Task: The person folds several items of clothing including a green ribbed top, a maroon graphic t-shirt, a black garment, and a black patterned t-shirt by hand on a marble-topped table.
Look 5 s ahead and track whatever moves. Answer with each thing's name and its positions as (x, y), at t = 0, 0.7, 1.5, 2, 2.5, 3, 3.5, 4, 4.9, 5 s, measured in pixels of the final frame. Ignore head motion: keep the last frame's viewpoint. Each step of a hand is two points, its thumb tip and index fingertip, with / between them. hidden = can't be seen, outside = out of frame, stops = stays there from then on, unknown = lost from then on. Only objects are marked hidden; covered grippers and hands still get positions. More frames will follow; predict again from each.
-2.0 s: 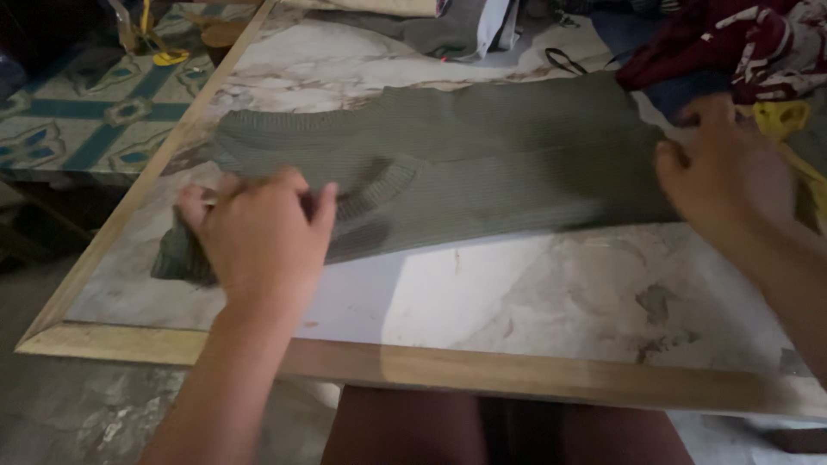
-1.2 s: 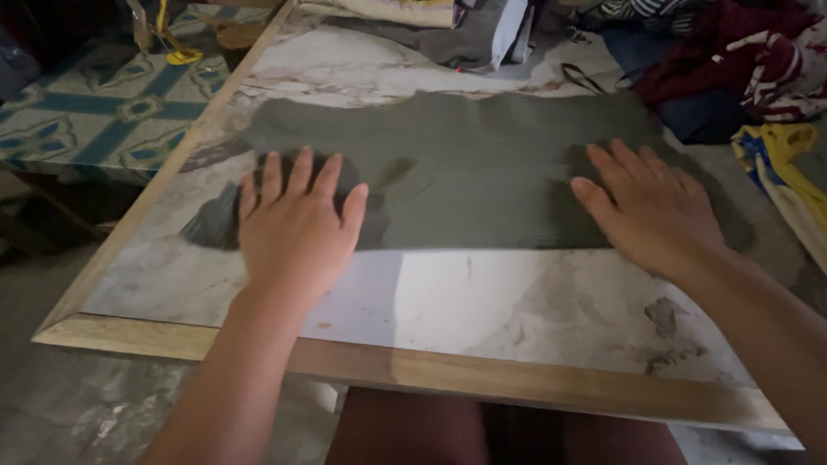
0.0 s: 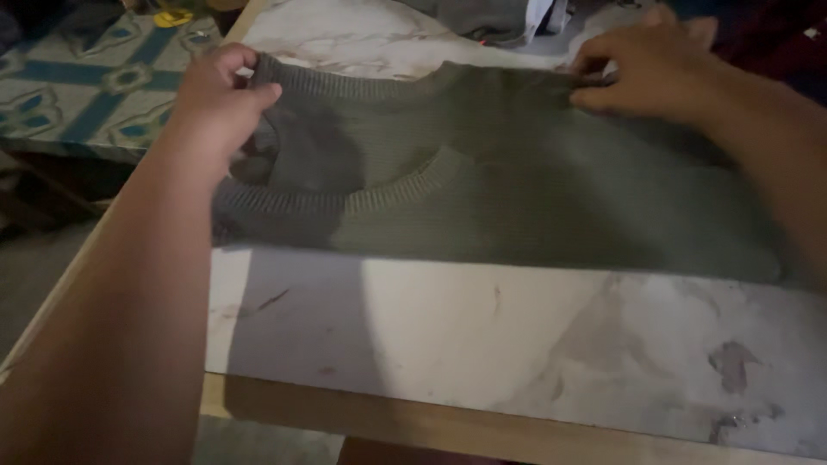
green ribbed top: (478, 174) (491, 190) (505, 213) (490, 205) (500, 212) (495, 200) (359, 157) (345, 200) (357, 192) (359, 195)
left hand: (275, 88)/(259, 63) (230, 128)/(265, 116) (484, 206)/(485, 203) (511, 204)/(481, 145) (652, 308)/(603, 169) (680, 167)/(618, 130) (377, 124)/(405, 106) (195, 157)/(237, 137) (362, 191)/(346, 166) (377, 191)/(372, 158)
right hand: (582, 107)/(586, 70) (658, 198)/(653, 180) (611, 183)/(612, 147) (644, 170)/(643, 136) (746, 189)/(758, 208) outside/(817, 30) (458, 217)/(458, 142) (434, 245)/(432, 175) (463, 220)/(504, 194) (440, 208)/(492, 201)

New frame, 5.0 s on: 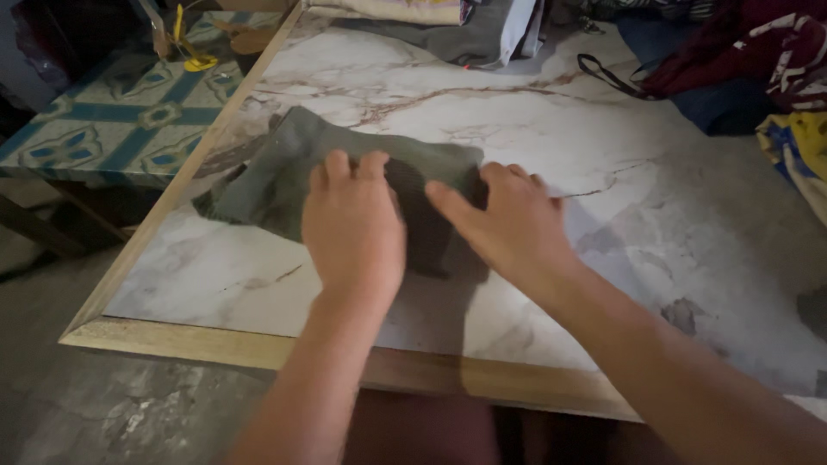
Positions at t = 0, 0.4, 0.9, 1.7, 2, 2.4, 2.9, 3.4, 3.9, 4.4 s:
green ribbed top: (368, 187) (371, 144) (438, 163) (443, 173) (437, 177) (434, 179) (437, 170) (436, 162) (500, 169) outside
left hand: (382, 182)/(378, 156) (273, 78)/(355, 78) (373, 135)/(342, 96) (362, 115)/(355, 92) (411, 155)/(393, 123) (379, 151)/(362, 124) (395, 152)/(374, 117) (429, 175)/(399, 141) (461, 99)/(471, 111) outside
right hand: (436, 194)/(481, 189) (446, 183)/(411, 136) (472, 261)/(454, 244) (476, 130)/(475, 100) (451, 144)/(453, 107) (468, 145)/(460, 124) (478, 157)/(484, 129) (462, 162)/(469, 125) (536, 135)/(542, 124) outside

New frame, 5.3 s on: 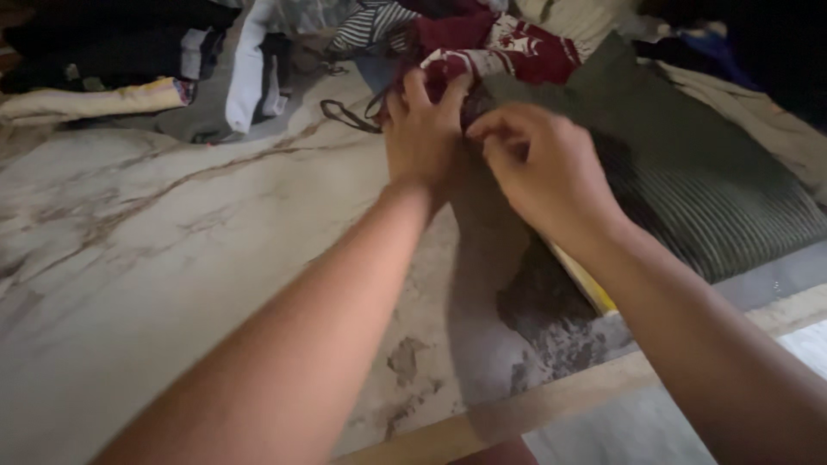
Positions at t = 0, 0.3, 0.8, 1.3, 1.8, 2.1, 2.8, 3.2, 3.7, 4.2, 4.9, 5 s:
maroon graphic shirt: (485, 54) (464, 63) (260, 193) (160, 278) (151, 235) (291, 248) (270, 258) (264, 274) (287, 266) (22, 63) (181, 260) (199, 265)
left hand: (474, 131)/(457, 69) (437, 94)/(447, 80) (204, 147)/(197, 131) (247, 330)/(179, 249) outside/(14, 200) outside (181, 221)/(171, 213) (79, 303)/(59, 289) (182, 274)/(205, 265) unknown
right hand: (490, 136)/(477, 121) (468, 168)/(463, 158) (352, 118)/(368, 98) (230, 215)/(244, 201) (283, 152)/(299, 133) (379, 111)/(391, 88) (387, 115)/(404, 105) (378, 216)/(355, 154) (378, 181)/(379, 187) (333, 82)/(335, 68) (375, 162)/(383, 186) (354, 168)/(374, 179)

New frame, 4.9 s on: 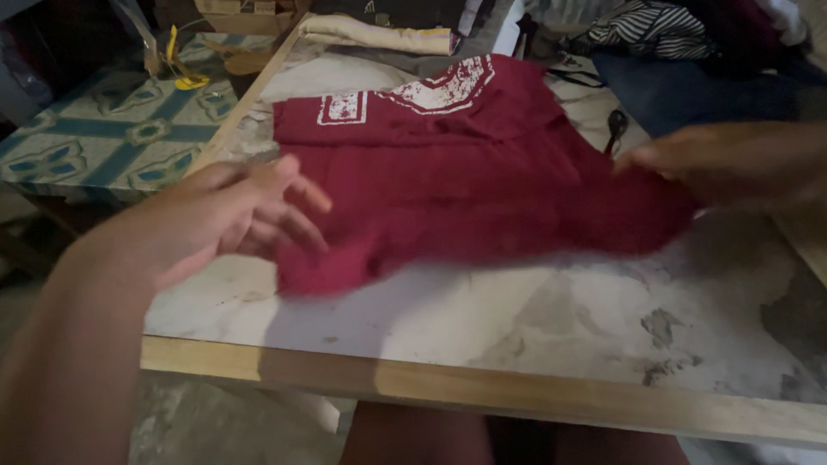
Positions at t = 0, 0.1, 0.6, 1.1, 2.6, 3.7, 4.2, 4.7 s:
maroon graphic shirt: (452, 181) (452, 191) (471, 214) (472, 225) (447, 161) (418, 119) (437, 164) (442, 190)
left hand: (299, 173)/(306, 177) (311, 169)/(315, 174) (321, 148)/(310, 141) (304, 116)/(302, 122) (426, 313)/(409, 263) (301, 148)/(283, 162) (268, 214)/(269, 205) (264, 232)/(254, 245)
right hand: (633, 155)/(613, 182) (600, 156)/(601, 173) (541, 122)/(544, 118) (545, 82)/(547, 98) (570, 249)/(568, 216) (540, 120)/(563, 133) (618, 196)/(632, 192) (642, 191)/(655, 196)

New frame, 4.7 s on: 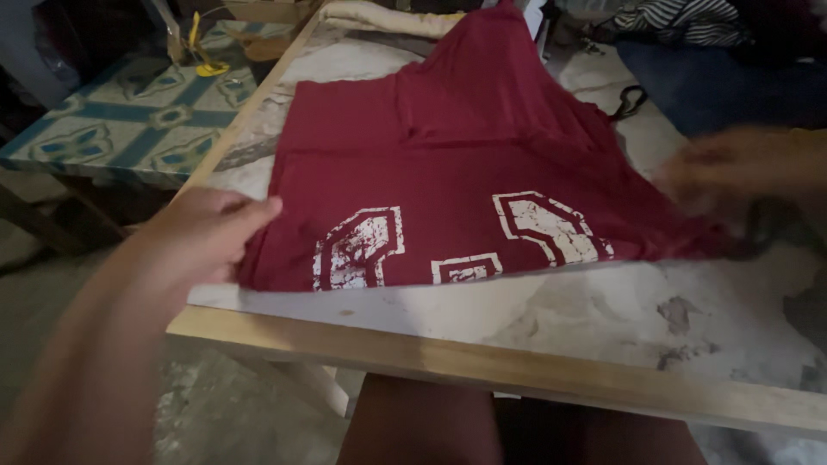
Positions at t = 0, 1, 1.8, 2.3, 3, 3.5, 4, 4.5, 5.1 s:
maroon graphic shirt: (452, 174) (454, 180) (462, 194) (474, 199) (459, 217) (457, 215) (478, 215) (481, 220) (461, 235)
left hand: (272, 210)/(262, 224) (404, 178)/(370, 122) (324, 136)/(291, 114) (335, 94)/(318, 87) (284, 243)/(294, 208) (272, 238)/(278, 221) (395, 261)/(381, 245) (455, 192)/(440, 190) (429, 195)/(405, 158)
right hand: (661, 181)/(674, 188) (529, 173)/(547, 137) (569, 107)/(590, 92) (534, 49)/(538, 54) (624, 156)/(617, 155) (604, 190)/(616, 180) (630, 209)/(631, 203) (646, 178)/(671, 168) (530, 171)/(537, 131)

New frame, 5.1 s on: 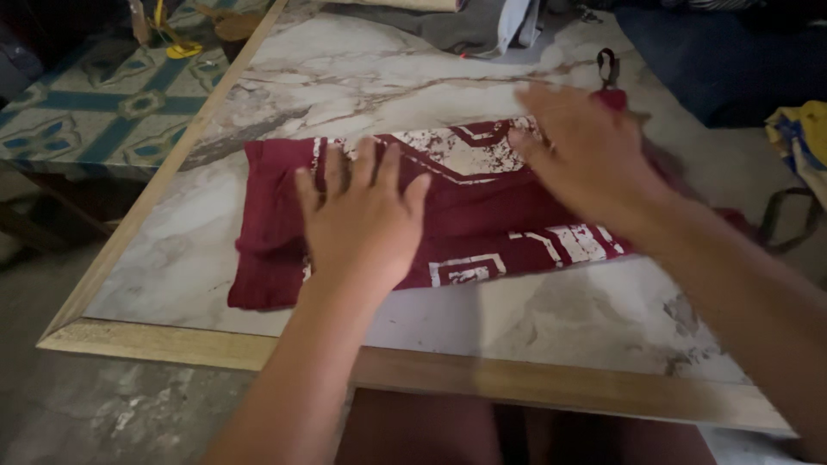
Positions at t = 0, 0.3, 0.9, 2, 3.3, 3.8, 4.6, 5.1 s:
maroon graphic shirt: (459, 213) (450, 205) (463, 203) (533, 195) (519, 193) (534, 191) (817, 107) outside
left hand: (423, 171)/(395, 133) (316, 190)/(284, 150) (306, 184)/(279, 204) (429, 175)/(411, 147) (433, 144)/(413, 105) (445, 175)/(398, 136) outside outside
right hand: (530, 142)/(536, 97) (534, 156)/(540, 114) (458, 176)/(468, 130) (544, 177)/(557, 141) (497, 118)/(510, 83) (524, 181)/(534, 134) (821, 45)/(742, 65) outside

